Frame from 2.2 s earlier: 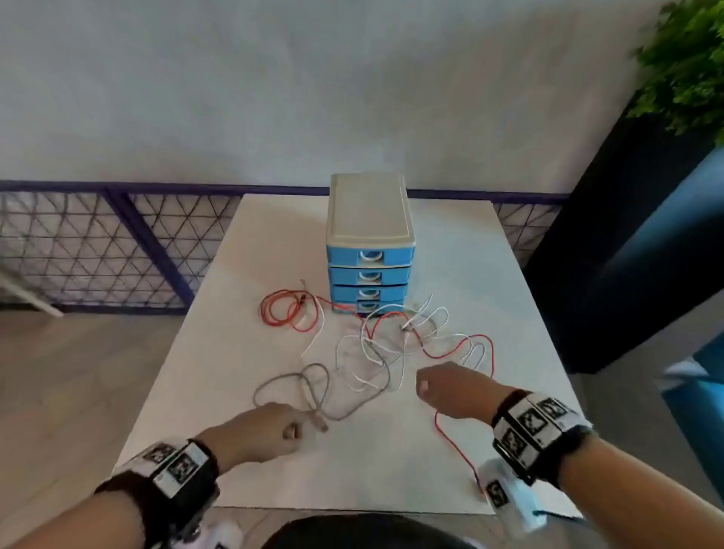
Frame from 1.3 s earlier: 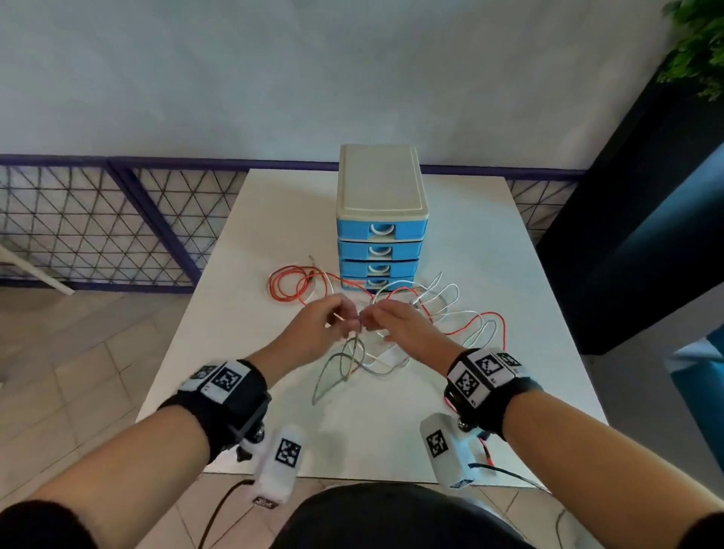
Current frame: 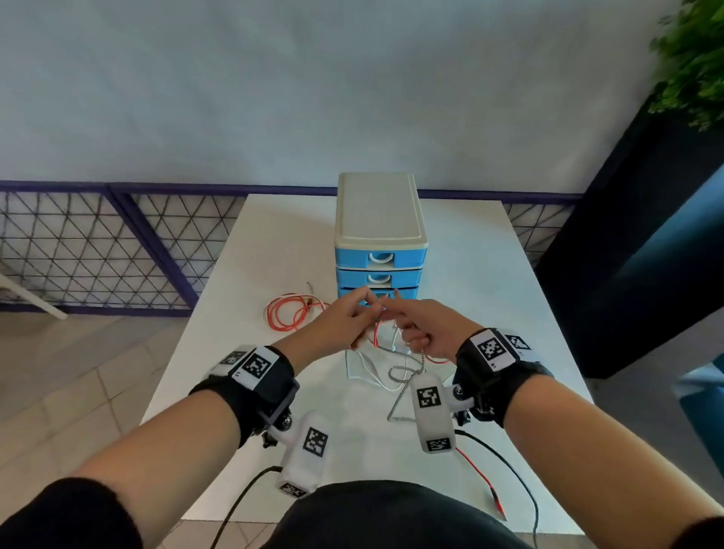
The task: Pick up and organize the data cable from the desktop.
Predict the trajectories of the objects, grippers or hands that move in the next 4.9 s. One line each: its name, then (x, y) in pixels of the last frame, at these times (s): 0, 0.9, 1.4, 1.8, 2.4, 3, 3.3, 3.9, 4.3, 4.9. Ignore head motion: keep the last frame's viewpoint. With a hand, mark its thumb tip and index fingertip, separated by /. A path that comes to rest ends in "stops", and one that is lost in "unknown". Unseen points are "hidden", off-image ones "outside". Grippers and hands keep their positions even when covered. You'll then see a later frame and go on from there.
bunch of red, white and grey data cables: (382, 340) (388, 341) (380, 345) (380, 326) (421, 348) (436, 353) (416, 344) (448, 345) (458, 361) (447, 360)
left hand: (384, 303)/(377, 314) (350, 316)/(325, 338) (309, 337)/(289, 353) (385, 363)/(376, 368) (385, 371)/(384, 372) (389, 385)/(388, 385) (392, 330)/(386, 332) (466, 417)/(448, 405) (475, 461)/(476, 458) (427, 350)/(427, 347)
right hand: (382, 296)/(377, 318) (436, 297)/(434, 300) (450, 298)/(449, 301) (368, 267)/(348, 287) (444, 288)/(433, 301) (458, 301)/(449, 315) (421, 297)/(415, 313) (452, 273)/(450, 293) (479, 310)/(469, 323) (457, 287)/(444, 306)

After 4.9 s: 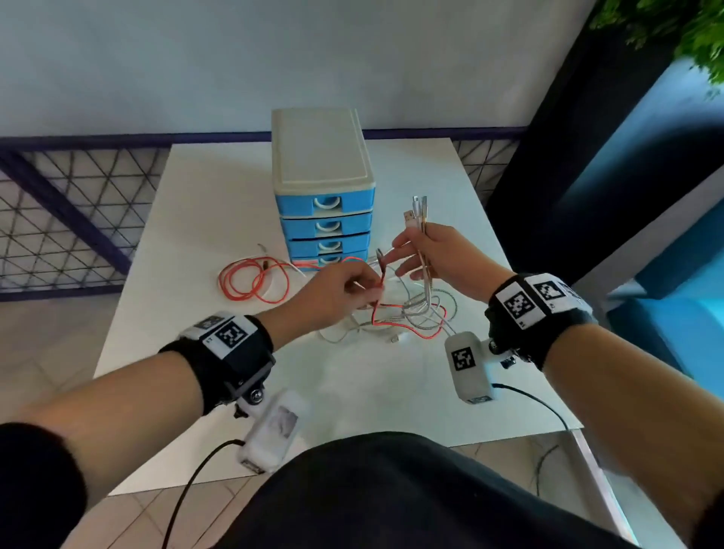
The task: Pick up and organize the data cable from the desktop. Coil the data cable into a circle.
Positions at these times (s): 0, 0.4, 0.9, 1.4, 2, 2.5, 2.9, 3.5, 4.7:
bunch of red, white and grey data cables: (402, 300) (358, 297) (393, 296) (406, 297) (325, 258) (312, 271) (309, 269) (293, 269) (302, 274)
left hand: (382, 293)/(381, 289) (363, 244)/(362, 247) (365, 334)/(373, 342) (377, 342)/(381, 340) (316, 146)/(313, 132) (314, 149)/(323, 138) (330, 232)/(329, 223) (297, 295)/(283, 299) (331, 227)/(321, 269)
right hand: (408, 224)/(396, 246) (354, 209)/(336, 229) (403, 214)/(397, 228) (414, 228)/(410, 245) (338, 172)/(321, 190) (301, 182)/(294, 199) (302, 154)/(291, 171) (313, 136)/(302, 153) (344, 132)/(334, 148)

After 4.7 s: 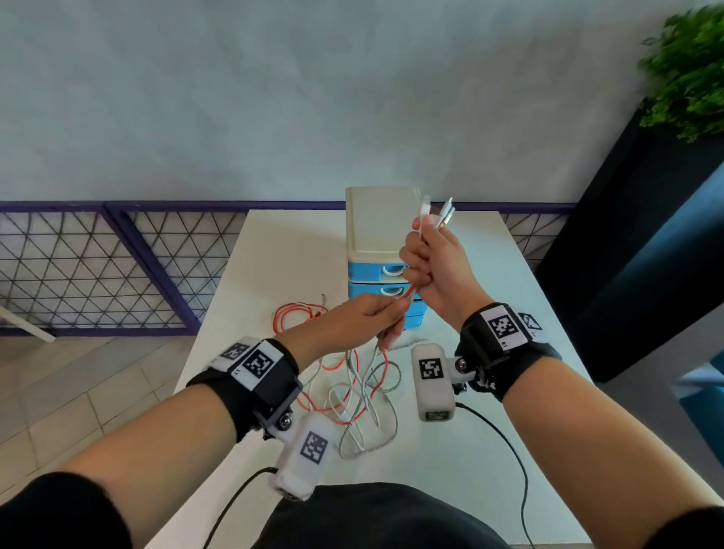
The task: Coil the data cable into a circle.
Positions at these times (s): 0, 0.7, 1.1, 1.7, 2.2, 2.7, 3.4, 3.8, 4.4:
bunch of red, white and grey data cables: (379, 340) (383, 322) (393, 314) (372, 304) (364, 298) (366, 284) (366, 288) (368, 276) (382, 256)
left hand: (410, 298)/(396, 336) (370, 307)/(368, 327) (375, 289)/(368, 305) (385, 304)/(360, 273) (371, 318)/(360, 325) (370, 324)/(351, 320) (329, 339)/(323, 343) (309, 353)/(300, 346) (379, 256)/(370, 281)
right hand: (425, 216)/(417, 229) (403, 245)/(400, 259) (384, 267)/(378, 275) (372, 282)/(380, 309) (377, 270)/(388, 291) (396, 252)/(399, 273) (429, 218)/(407, 244) (436, 211)/(433, 232) (393, 233)/(400, 255)

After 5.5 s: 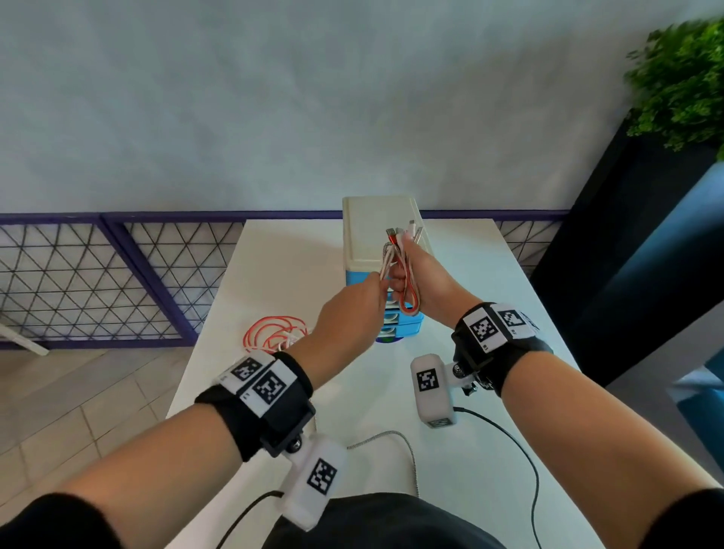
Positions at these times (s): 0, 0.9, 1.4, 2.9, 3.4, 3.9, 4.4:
bunch of red, white and grey data cables: (399, 275) (402, 285) (402, 312) (416, 309) (416, 309) (404, 311) (394, 293)
left hand: (388, 281)/(381, 296) (416, 316)/(410, 336) (391, 344)/(386, 352) (379, 297)/(375, 323) (384, 286)/(388, 291) (385, 305)/(368, 312) (345, 327)/(338, 332)
right hand: (399, 229)/(394, 262) (408, 224)/(395, 250) (424, 212)/(415, 242) (425, 224)/(431, 244) (387, 296)/(371, 308) (381, 316)/(379, 318) (385, 287)/(381, 300)

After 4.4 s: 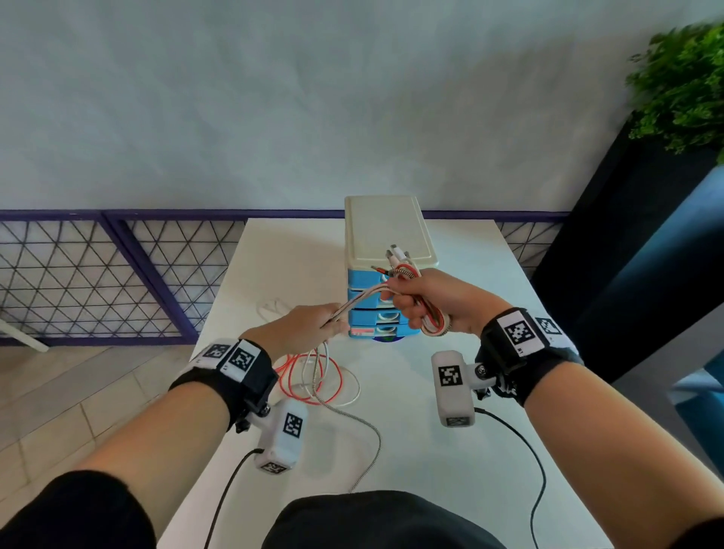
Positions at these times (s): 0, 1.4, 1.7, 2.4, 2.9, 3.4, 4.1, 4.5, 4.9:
bunch of red, white and grey data cables: (396, 292) (409, 276) (406, 282) (415, 286) (418, 287) (417, 287) (418, 290) stops
left hand: (347, 326)/(340, 331) (395, 295)/(393, 287) (396, 311)/(395, 308) (353, 326)/(332, 267) (358, 324)/(354, 331) (338, 306)/(350, 314) (352, 314)/(352, 314) (358, 331)/(353, 331) (355, 293)/(365, 296)
right hand: (388, 286)/(384, 299) (379, 260)/(390, 278) (398, 244)/(398, 258) (453, 217)/(451, 237) (461, 219)/(457, 240) (462, 218)/(461, 238) (462, 218)/(463, 236) (458, 218)/(454, 238) (454, 223)/(449, 241)

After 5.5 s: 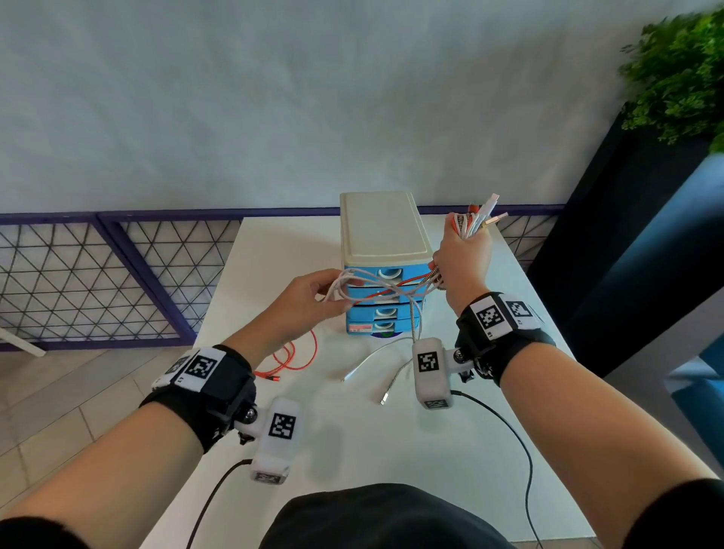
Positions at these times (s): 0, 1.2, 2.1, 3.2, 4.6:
left hand: (350, 302)/(361, 283) (304, 258)/(311, 259) (298, 289)/(292, 283) (287, 305)/(292, 308) (399, 312)/(385, 336)
right hand: (453, 215)/(451, 232) (450, 233)/(447, 248) (443, 227)/(441, 240) (450, 227)/(448, 240) (438, 204)/(437, 220)

